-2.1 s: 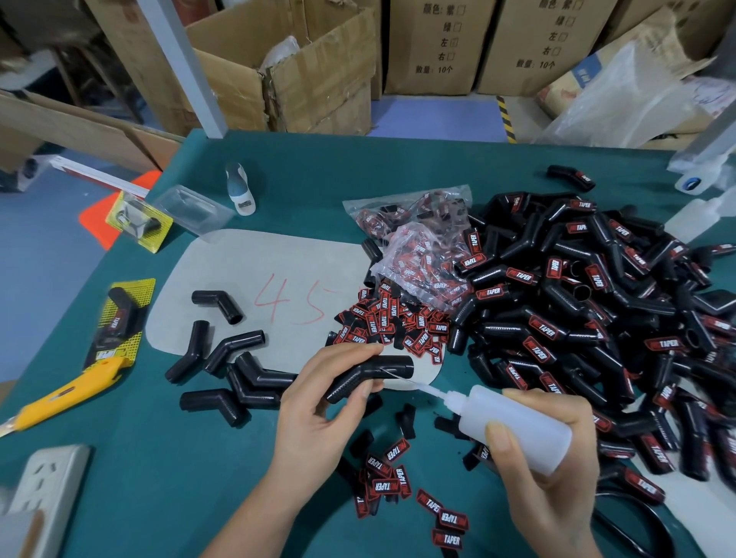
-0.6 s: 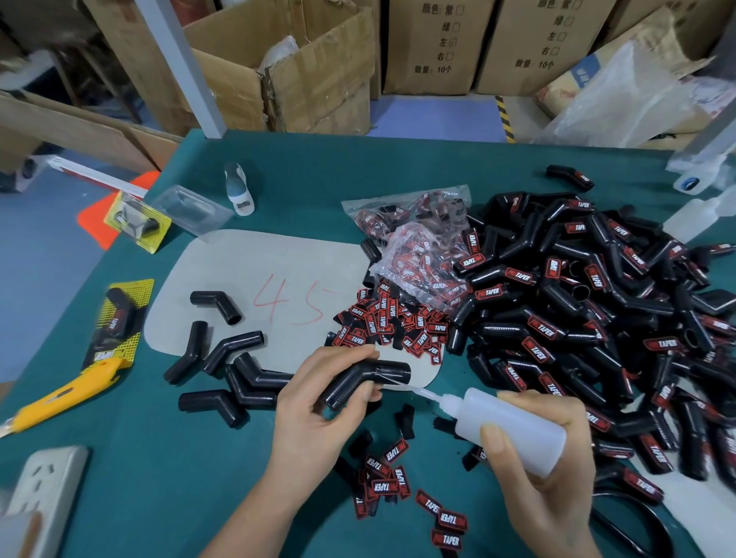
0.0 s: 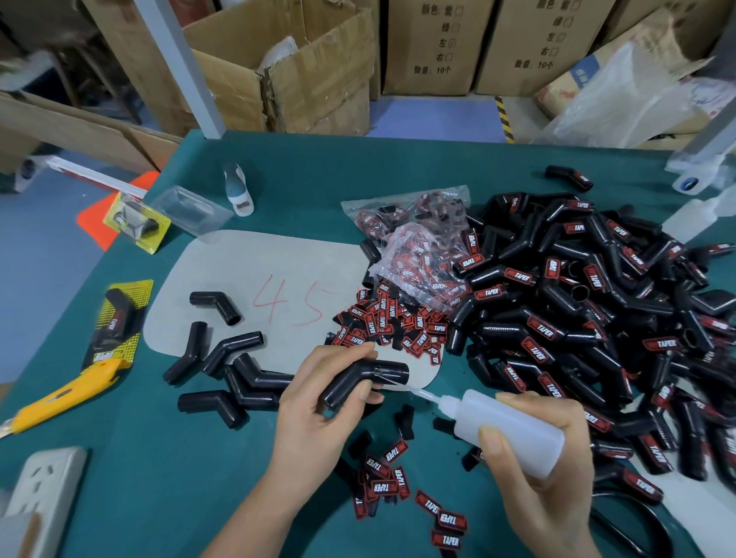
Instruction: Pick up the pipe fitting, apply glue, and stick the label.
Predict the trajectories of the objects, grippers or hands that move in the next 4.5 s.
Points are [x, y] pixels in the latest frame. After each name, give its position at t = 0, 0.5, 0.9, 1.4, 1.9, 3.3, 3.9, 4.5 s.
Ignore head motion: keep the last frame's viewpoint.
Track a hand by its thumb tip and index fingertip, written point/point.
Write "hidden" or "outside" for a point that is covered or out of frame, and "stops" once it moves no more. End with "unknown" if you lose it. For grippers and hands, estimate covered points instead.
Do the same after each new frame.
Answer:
white plastic glue bottle: [504, 430] [502, 430] [506, 430] [510, 430] [506, 430] [514, 428] [515, 428] [520, 425]
right hand: [496, 427]/[514, 391] [496, 427]/[516, 387] [492, 428]/[519, 391] [502, 427]/[521, 388] [498, 429]/[517, 387] [506, 425]/[531, 388] stops

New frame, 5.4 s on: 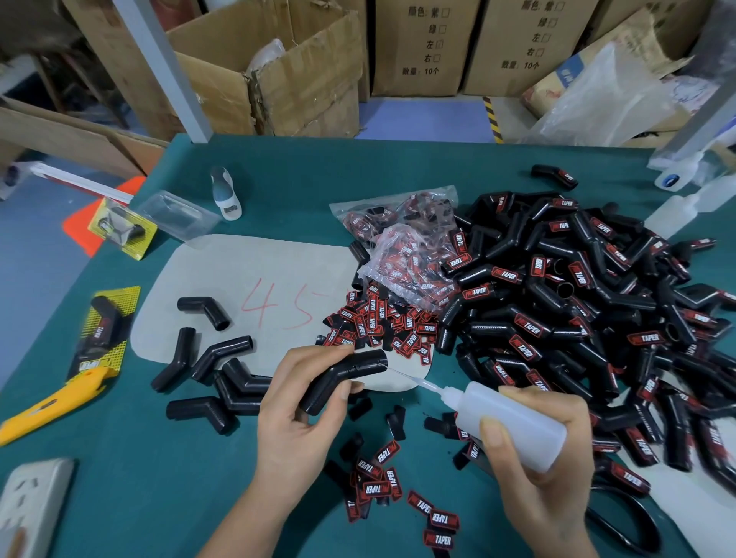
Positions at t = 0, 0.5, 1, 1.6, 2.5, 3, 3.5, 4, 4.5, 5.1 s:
white plastic glue bottle: [505, 423] [504, 425] [501, 426] [502, 426] [495, 428] [490, 429] [498, 428] [490, 432] stops

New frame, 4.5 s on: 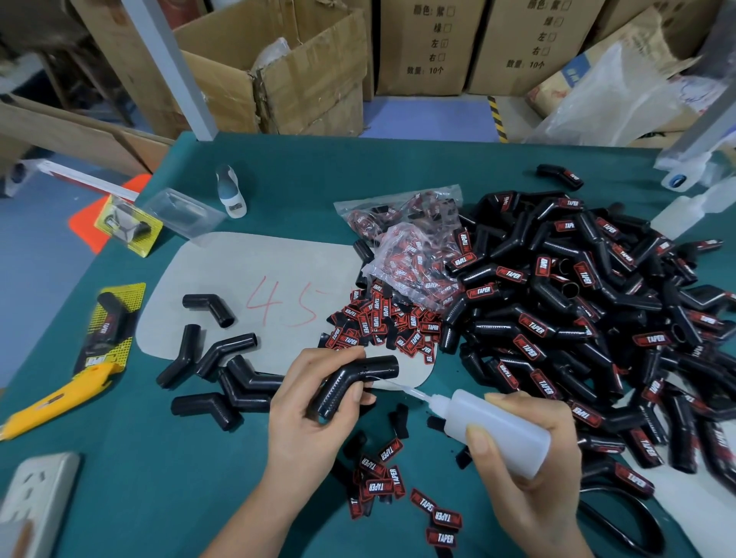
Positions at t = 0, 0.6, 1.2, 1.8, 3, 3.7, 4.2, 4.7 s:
white plastic glue bottle: [492, 430] [497, 429] [501, 429] [500, 431] [505, 430] [510, 426] [505, 430] [500, 431]
right hand: [486, 427]/[506, 387] [493, 427]/[513, 386] [480, 425]/[519, 389] [489, 430]/[512, 389] [497, 429]/[519, 389] [499, 427]/[523, 387] [491, 431]/[516, 391] [489, 432]/[514, 392]

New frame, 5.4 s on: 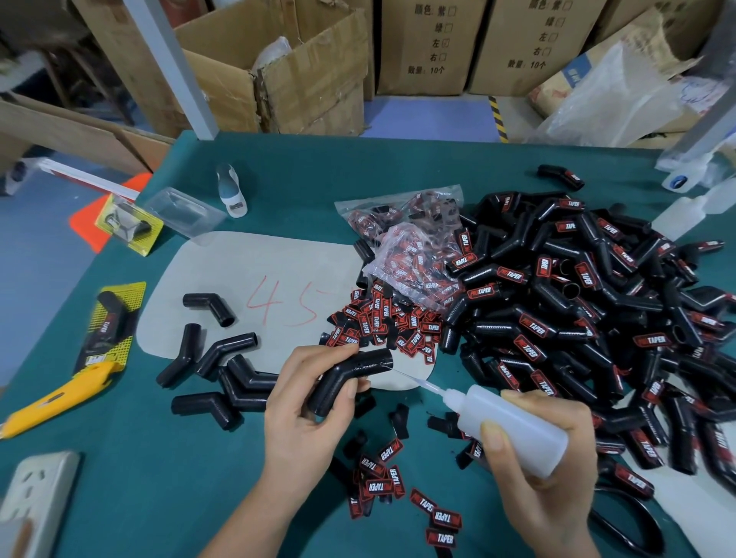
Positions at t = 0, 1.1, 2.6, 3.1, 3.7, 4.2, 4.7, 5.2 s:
black elbow pipe fitting: [346, 369] [348, 369] [348, 337] [354, 343] stops
white plastic glue bottle: [507, 428] [502, 430] [480, 403] [482, 407] [474, 412] [471, 412] [475, 412] [466, 417]
left hand: [351, 378]/[352, 351] [350, 378]/[356, 352] [332, 360]/[334, 328] [336, 362]/[335, 332] [339, 368]/[340, 335] [337, 363]/[336, 333] [337, 362]/[335, 331] [340, 368]/[339, 335]
right hand: [495, 425]/[519, 385] [490, 428]/[513, 387] [461, 400]/[487, 376] [467, 406]/[490, 378] [461, 411]/[479, 385] [458, 411]/[475, 384] [461, 410]/[479, 385] [449, 414]/[467, 389]

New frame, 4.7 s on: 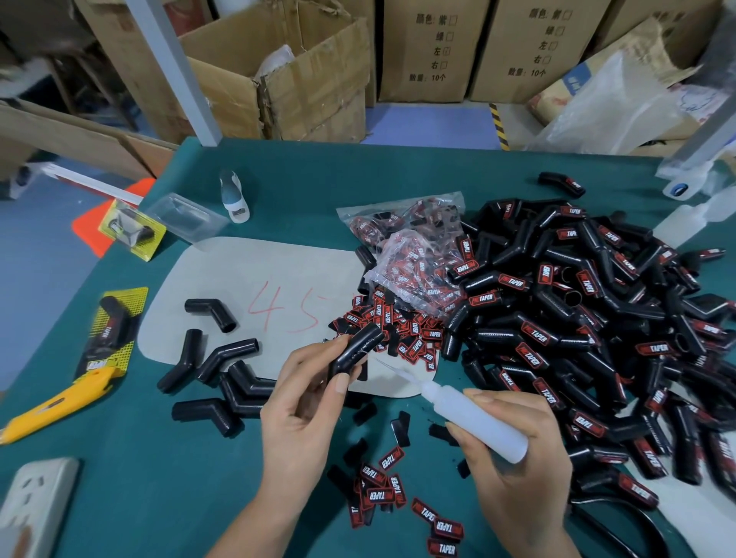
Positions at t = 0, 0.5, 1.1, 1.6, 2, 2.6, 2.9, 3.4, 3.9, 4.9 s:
white plastic glue bottle: [477, 421] [468, 426] [475, 419] [472, 410] [466, 413] [465, 414] [465, 414] [456, 421] [452, 422] [463, 382]
left hand: [339, 370]/[337, 338] [341, 376]/[341, 343] [327, 363]/[328, 335] [325, 362]/[331, 332] [324, 355]/[328, 329] [325, 356]/[328, 331] [325, 361]/[327, 332] [325, 356]/[327, 331] [327, 357]/[328, 331] [352, 366]/[350, 339]
right hand: [463, 420]/[480, 394] [450, 423]/[469, 398] [462, 416]/[479, 392] [455, 408]/[472, 384] [448, 412]/[463, 386] [448, 411]/[462, 387] [446, 411]/[461, 386] [437, 416]/[453, 392] [433, 418]/[447, 394] [445, 389]/[472, 374]

